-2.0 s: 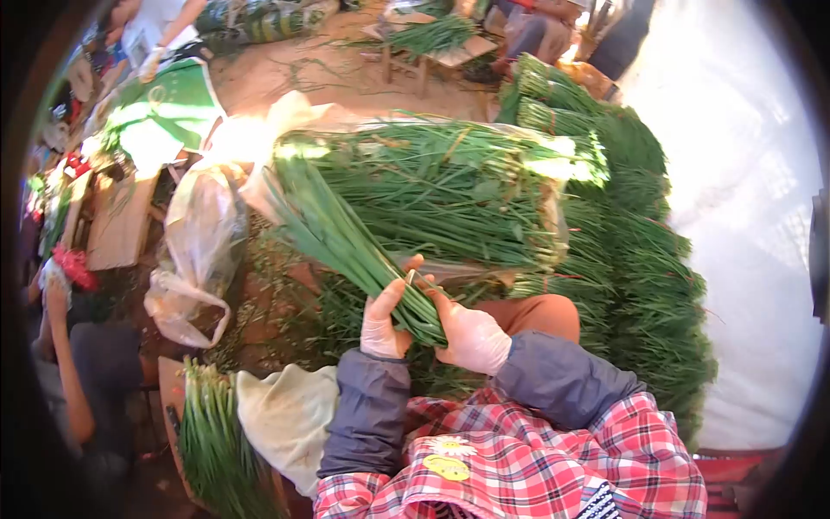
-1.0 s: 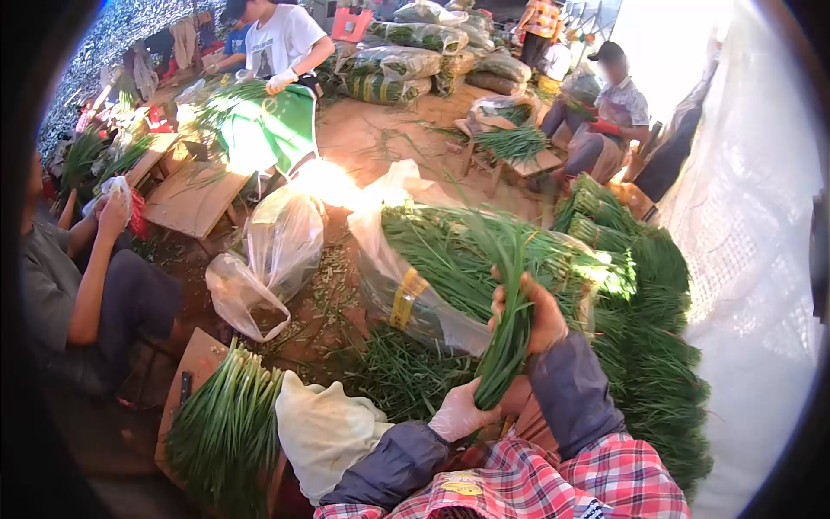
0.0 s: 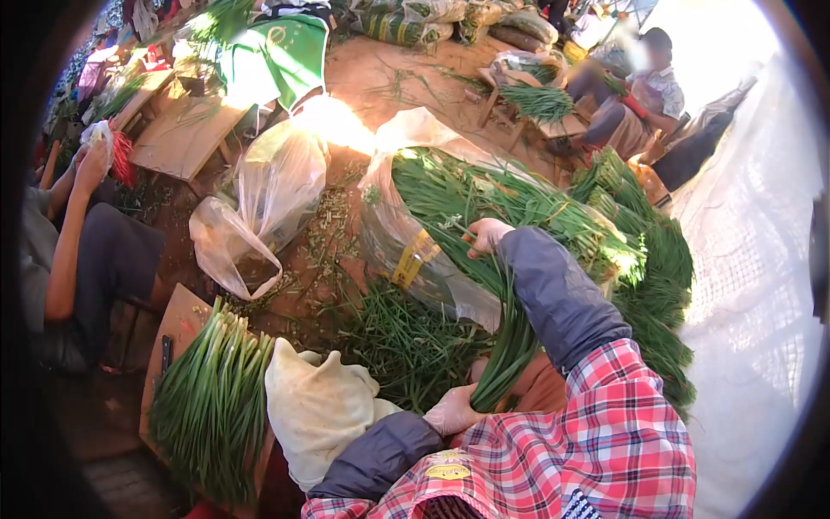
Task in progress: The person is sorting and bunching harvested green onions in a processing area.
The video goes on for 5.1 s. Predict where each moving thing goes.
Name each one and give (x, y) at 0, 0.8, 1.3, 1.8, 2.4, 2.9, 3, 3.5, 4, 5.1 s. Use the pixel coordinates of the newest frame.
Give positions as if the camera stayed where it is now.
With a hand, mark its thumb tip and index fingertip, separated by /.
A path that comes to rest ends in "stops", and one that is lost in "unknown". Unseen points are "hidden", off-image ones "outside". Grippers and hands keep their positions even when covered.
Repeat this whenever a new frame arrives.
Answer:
bunch of green onions: (514, 331) (478, 317) (416, 326) (389, 310) (397, 322) (383, 349) (374, 342) (330, 312) (216, 273) (288, 323)
a few long green onion stalks: hidden (553, 226) (625, 195) (389, 220) (385, 230) (357, 295) (346, 301) (404, 333) (565, 289) hidden
left hand: (501, 419)/(498, 395) (471, 396)/(473, 372) (444, 373)/(442, 355) (429, 366)/(421, 341) (428, 360)/(419, 336) (384, 390)/(418, 355) (367, 384)/(409, 335) (361, 320)/(365, 302) (204, 249)/(208, 245) (311, 305)/(303, 281)
right hand: (470, 258)/(465, 239) (589, 122)/(580, 126) (673, 18)/(659, 22) (387, 168)/(396, 181) (364, 140)/(364, 149) (324, 213)/(314, 226) (315, 238)/(307, 250) (422, 220)/(376, 233) (722, 199)/(713, 196) (525, 347)/(517, 340)

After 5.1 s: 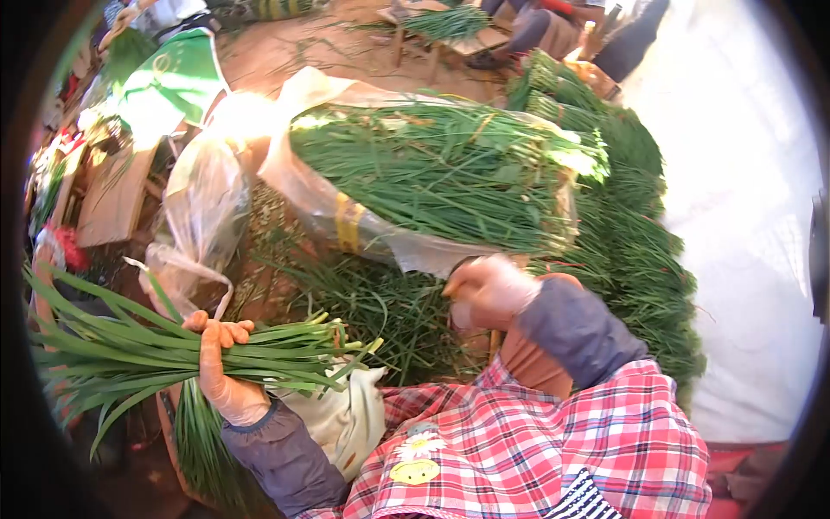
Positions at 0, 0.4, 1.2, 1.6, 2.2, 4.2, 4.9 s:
bunch of green onions: (201, 353) (300, 321) (396, 278) (422, 259) (427, 252) (450, 285) (307, 393)
handful of green onions: hidden (490, 188) (497, 154) (524, 113) (425, 224) hidden hidden
left hand: (211, 330)/(202, 310) (280, 296)/(280, 281) (398, 249)/(398, 241) (415, 230)/(420, 227) (422, 239)/(440, 226) (350, 338)/(417, 320) (335, 423)/(331, 399)
right hand: (469, 289)/(459, 284) (536, 251)/(542, 203) (547, 199)/(542, 176) (551, 175)/(554, 161) (503, 273)/(505, 261) (414, 285)/(401, 284) (376, 427)/(353, 384)

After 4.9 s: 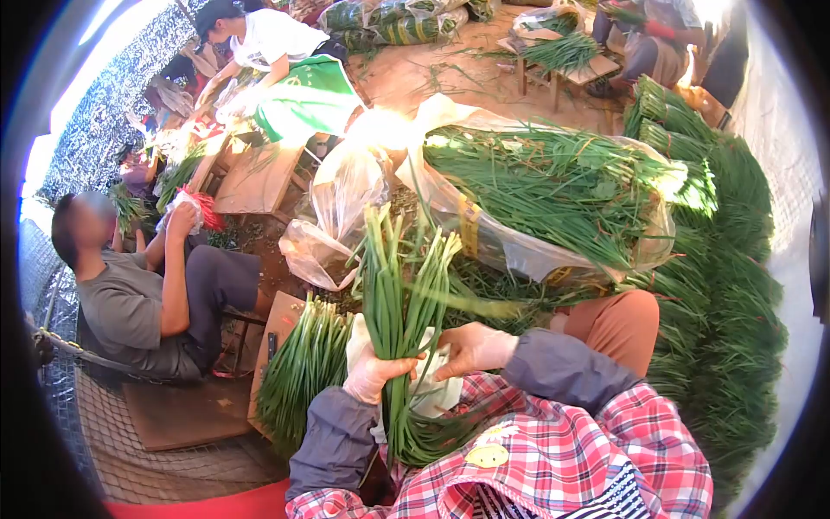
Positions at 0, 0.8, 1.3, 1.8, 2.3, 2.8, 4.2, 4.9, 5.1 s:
bunch of green onions: (399, 331) (415, 381) (429, 415) (407, 409) (423, 407) (422, 411) (392, 404) (417, 396) (422, 396)
left hand: (413, 359)/(417, 343) (409, 430)/(425, 407) (402, 437)/(418, 399) (397, 446)/(404, 407) (407, 448)/(410, 406) (406, 454)/(414, 417) (397, 443)/(411, 417) (418, 435)/(404, 391) (418, 432)/(406, 384)
right hand: (445, 378)/(440, 343) (482, 286)/(482, 276) (442, 365)/(400, 333) (483, 320)/(479, 324) (461, 308)/(445, 287) (449, 362)/(437, 358) (490, 297)/(477, 266) (470, 296)/(465, 260) (445, 350)/(421, 327)

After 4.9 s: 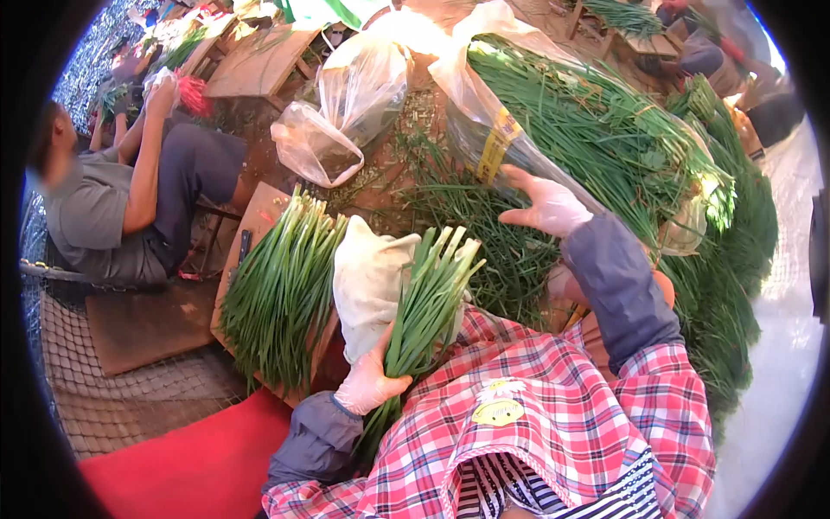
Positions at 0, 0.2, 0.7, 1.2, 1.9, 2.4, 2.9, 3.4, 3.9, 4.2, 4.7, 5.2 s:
bunch of green onions: (415, 331) (422, 333) (423, 331) (429, 328) (431, 356) (422, 339) (395, 334) (447, 361) (394, 323) (409, 317) (416, 319) (402, 307)
left hand: (410, 380)/(400, 322) (412, 376)/(404, 314) (410, 372)/(400, 312) (413, 373)/(402, 316) (398, 391)/(412, 337) (381, 389)/(383, 329) (389, 401)/(386, 347) (398, 404)/(417, 353) (381, 393)/(395, 361) (399, 381)/(412, 347) (411, 382)/(421, 345) (389, 365)/(408, 360)
right hand: (502, 224)/(503, 180) (464, 284)/(441, 250) (508, 208)/(513, 196) (485, 288)/(479, 264) (501, 276)/(467, 228) (487, 249)/(487, 240) (508, 209)/(501, 178) (482, 331)/(456, 321) (510, 267)/(491, 225) (506, 235)/(475, 213) (450, 240)/(447, 235) (525, 212)/(531, 181)

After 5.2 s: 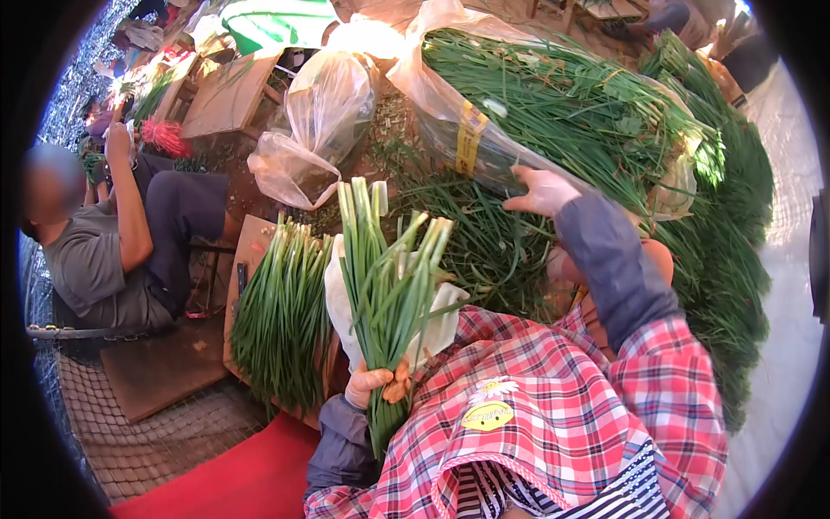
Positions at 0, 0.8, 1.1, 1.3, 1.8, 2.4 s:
bunch of green onions: (389, 318) (386, 304) (385, 309) (390, 301) (428, 306) (418, 317)
left hand: (384, 376)/(404, 368) (386, 348)/(405, 342) (393, 366)/(407, 348) (404, 365)/(412, 337) (415, 381)/(448, 337) (404, 396)/(433, 356)
right hand: (500, 204)/(503, 170) (457, 298)/(430, 237) (489, 240)/(489, 236) (493, 256)/(481, 219) (450, 193)/(432, 181) (454, 196)/(452, 202)

